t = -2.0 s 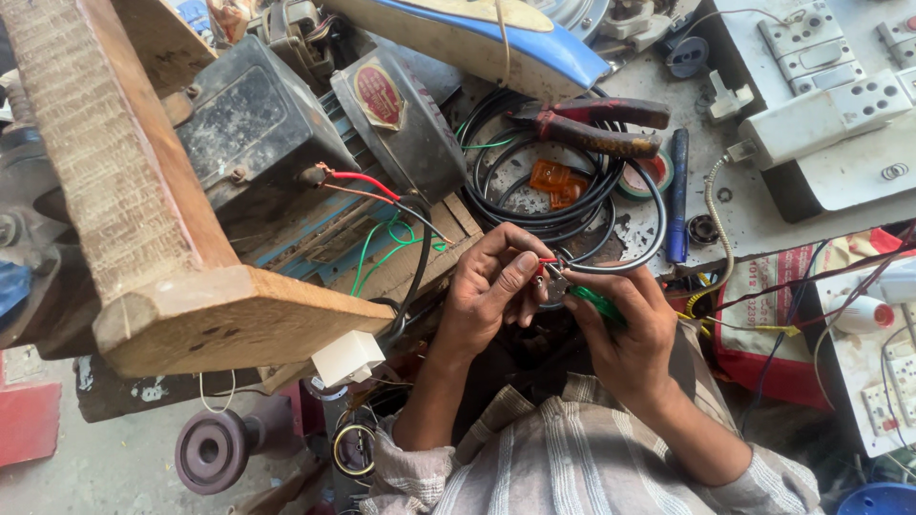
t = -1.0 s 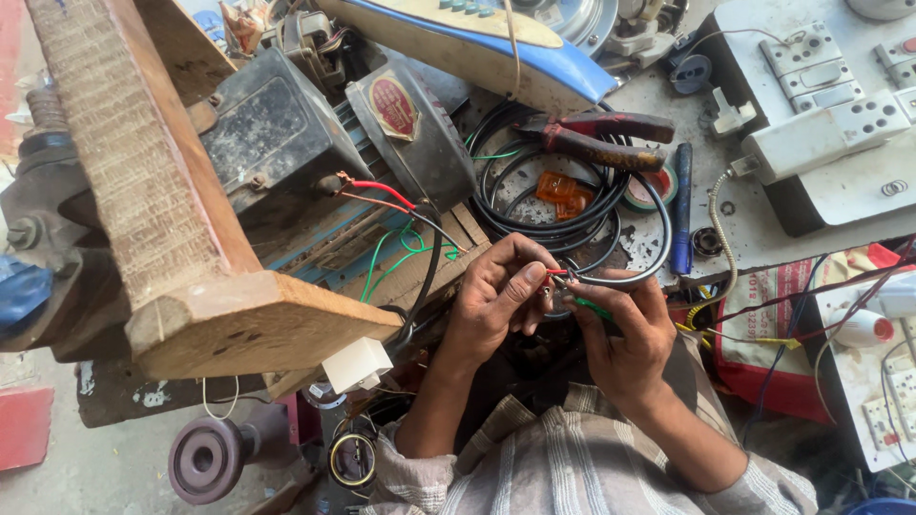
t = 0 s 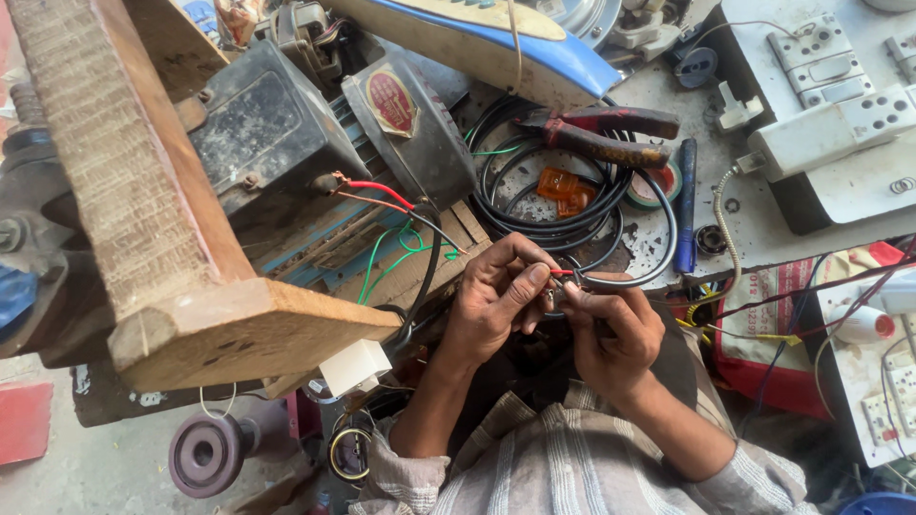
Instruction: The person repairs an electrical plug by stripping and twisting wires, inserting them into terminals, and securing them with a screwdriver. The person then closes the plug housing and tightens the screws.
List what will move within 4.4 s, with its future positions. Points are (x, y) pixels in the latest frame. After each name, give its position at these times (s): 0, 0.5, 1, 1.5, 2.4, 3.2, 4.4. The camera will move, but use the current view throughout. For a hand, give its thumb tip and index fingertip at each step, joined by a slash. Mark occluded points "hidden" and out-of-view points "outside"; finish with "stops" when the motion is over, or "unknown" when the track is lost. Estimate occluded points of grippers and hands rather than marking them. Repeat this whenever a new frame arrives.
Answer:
green-handled screwdriver: hidden hidden hidden hidden hidden (607, 331) (612, 294)
small red plug insert: (555, 285) (554, 281) (549, 277) (550, 279) (550, 278) (534, 276) (530, 288)
left hand: (540, 268)/(547, 270) (539, 267)/(548, 267) (537, 262)/(544, 264) (536, 262)/(542, 262) (538, 264)/(542, 264) (524, 269)/(536, 257) (514, 275)/(532, 271)
right hand: (575, 296)/(575, 288) (565, 294)/(572, 285) (563, 287)/(570, 282) (562, 287)/(568, 281) (565, 288)/(570, 279) (580, 319)/(588, 298) (564, 308)/(572, 289)

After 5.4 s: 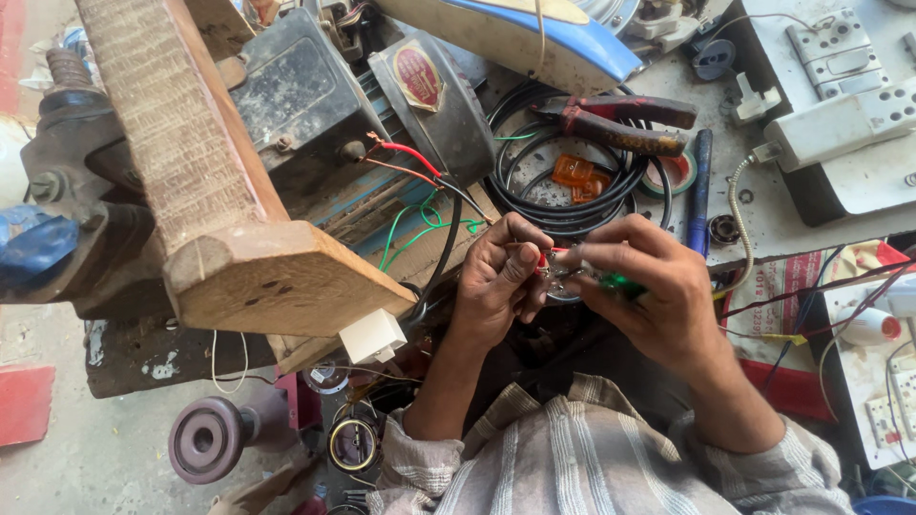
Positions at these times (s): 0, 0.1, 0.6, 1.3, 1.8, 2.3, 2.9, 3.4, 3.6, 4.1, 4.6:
green-handled screwdriver: (613, 282) (611, 288) (625, 297) (626, 290) (609, 283) (607, 281) (607, 280) (622, 275) (616, 276) (614, 280) (625, 271)
right hand: (572, 281)/(571, 255) (579, 286)/(571, 261) (594, 289)/(576, 280) (579, 292)/(572, 267) (576, 289)/(569, 264) (572, 286)/(563, 258) (576, 281)/(564, 253) (582, 271)/(579, 259) (577, 274)/(578, 266) (583, 281)/(575, 272) (582, 268)/(582, 255)

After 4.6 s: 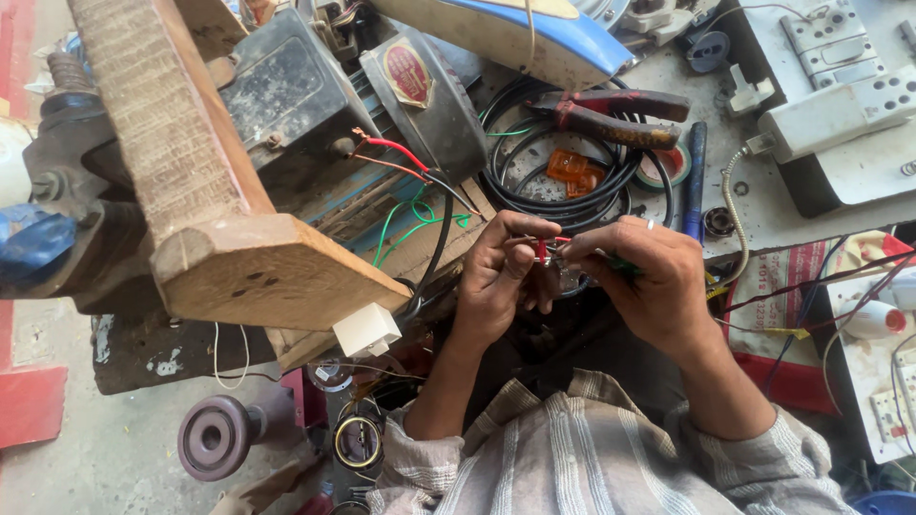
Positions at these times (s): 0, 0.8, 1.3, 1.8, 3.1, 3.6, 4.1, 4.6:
green-handled screwdriver: (618, 263) (621, 265) (613, 270) (613, 264) (617, 273) (610, 260) (629, 250) (654, 240)
left hand: (521, 249)/(548, 235) (531, 262)/(541, 244) (531, 256)/(539, 247) (521, 247)/(535, 241) (536, 262)/(541, 251) (545, 260)/(546, 238) (542, 250)/(540, 242) (541, 249)/(539, 244)
right hand: (577, 261)/(575, 248) (569, 258)/(568, 239) (564, 269)/(559, 241) (565, 264)/(557, 236) (572, 263)/(564, 249) (561, 259)/(565, 243) (589, 249)/(584, 213) (620, 250)/(613, 224)

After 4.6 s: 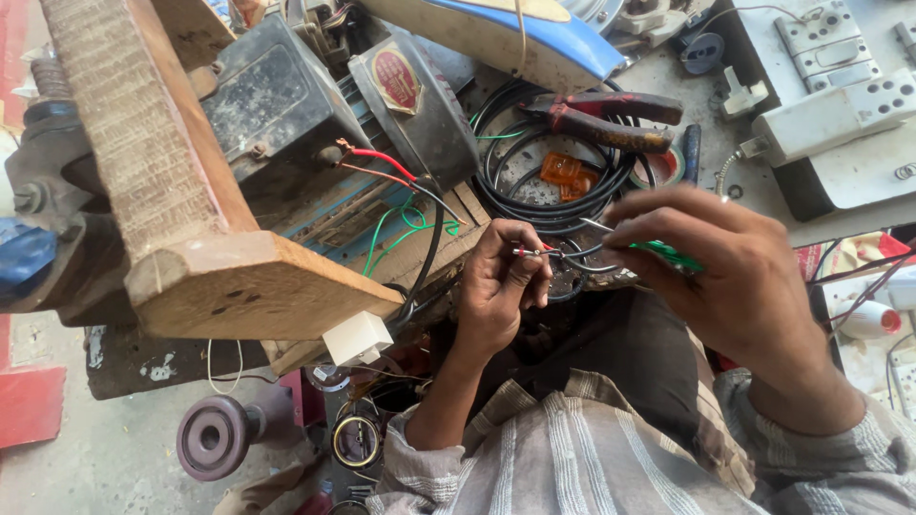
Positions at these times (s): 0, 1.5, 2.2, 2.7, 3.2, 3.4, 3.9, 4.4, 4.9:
green-handled screwdriver: (651, 248) (560, 240) (569, 239) (550, 244) (616, 254) (596, 251) (606, 229) (608, 229) (571, 256)
left hand: (537, 254)/(535, 249) (539, 254)/(536, 249) (538, 253)/(535, 251) (536, 253)/(533, 248) (547, 259)/(548, 254) (548, 262)/(550, 259) stops
right hand: (617, 258)/(609, 232) (552, 267)/(586, 218) (575, 258)/(604, 227) (548, 264)/(576, 229) (643, 290)/(605, 238) (648, 291)/(596, 241) (637, 290)/(565, 248) (636, 277)/(572, 255) (616, 272)/(572, 237)

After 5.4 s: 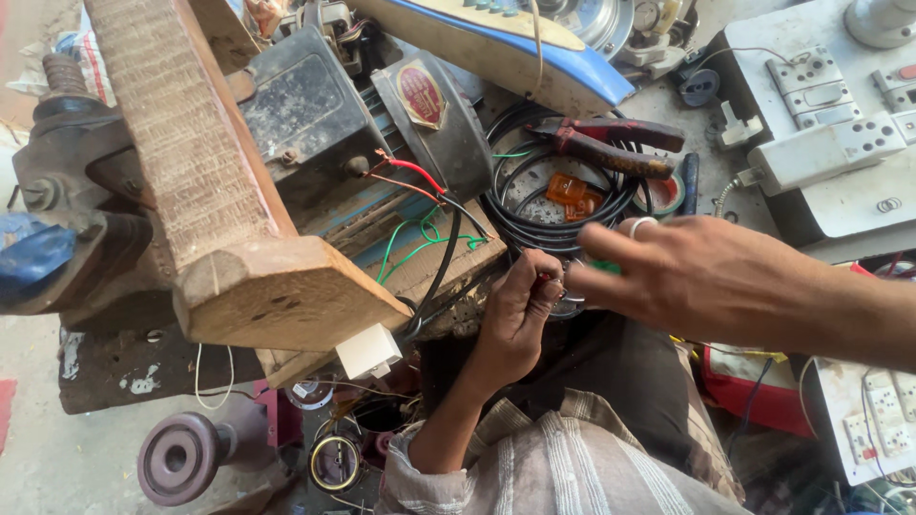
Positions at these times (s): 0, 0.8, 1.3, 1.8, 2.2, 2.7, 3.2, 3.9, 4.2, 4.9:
green-handled screwdriver: (601, 267) (589, 284) (590, 282) (617, 288) (622, 286) (589, 288) (595, 286) (601, 296) (605, 296) (626, 293)
small red plug insert: (547, 278) (550, 281) (557, 284) (554, 289) stops
right hand: (628, 303)/(571, 268) (655, 288)/(591, 285) (618, 303)/(607, 287) (597, 312)/(594, 284) (657, 314)/(593, 287) (649, 310)/(595, 300) (598, 300)/(591, 289) (626, 319)/(583, 273) (634, 321)/(601, 283) (666, 323)/(595, 282)

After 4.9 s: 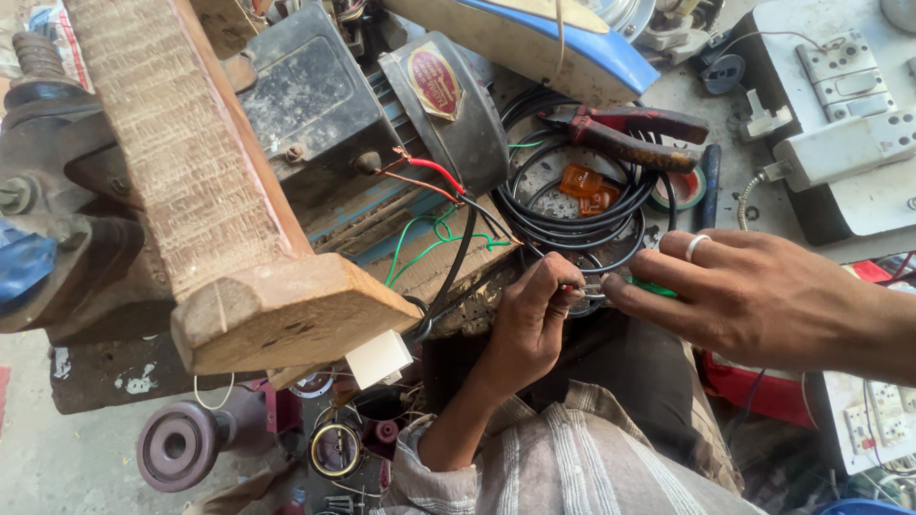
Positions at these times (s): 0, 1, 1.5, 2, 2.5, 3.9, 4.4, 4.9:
green-handled screwdriver: (641, 290) (604, 295) (609, 295) (610, 275) (608, 288) (605, 282) (604, 281) (602, 273)
small red plug insert: (568, 289) (578, 295) (578, 297) (540, 283) (540, 279) (554, 273) stops
coiled black power cable: (575, 222) (579, 224) (575, 225) (569, 235) (586, 242) (589, 233) stops
left hand: (578, 284)/(577, 282) (575, 289)/(578, 288) (577, 289)/(578, 290) (556, 283)/(553, 281) (549, 287)/(550, 269) (544, 277)/(548, 266) stops
right hand: (682, 323)/(609, 279) (648, 320)/(617, 292) (600, 288)/(622, 298) (611, 293)/(620, 294) (569, 305)/(587, 268) (579, 295)/(582, 267) (577, 299)/(581, 270) (575, 291)/(588, 271)

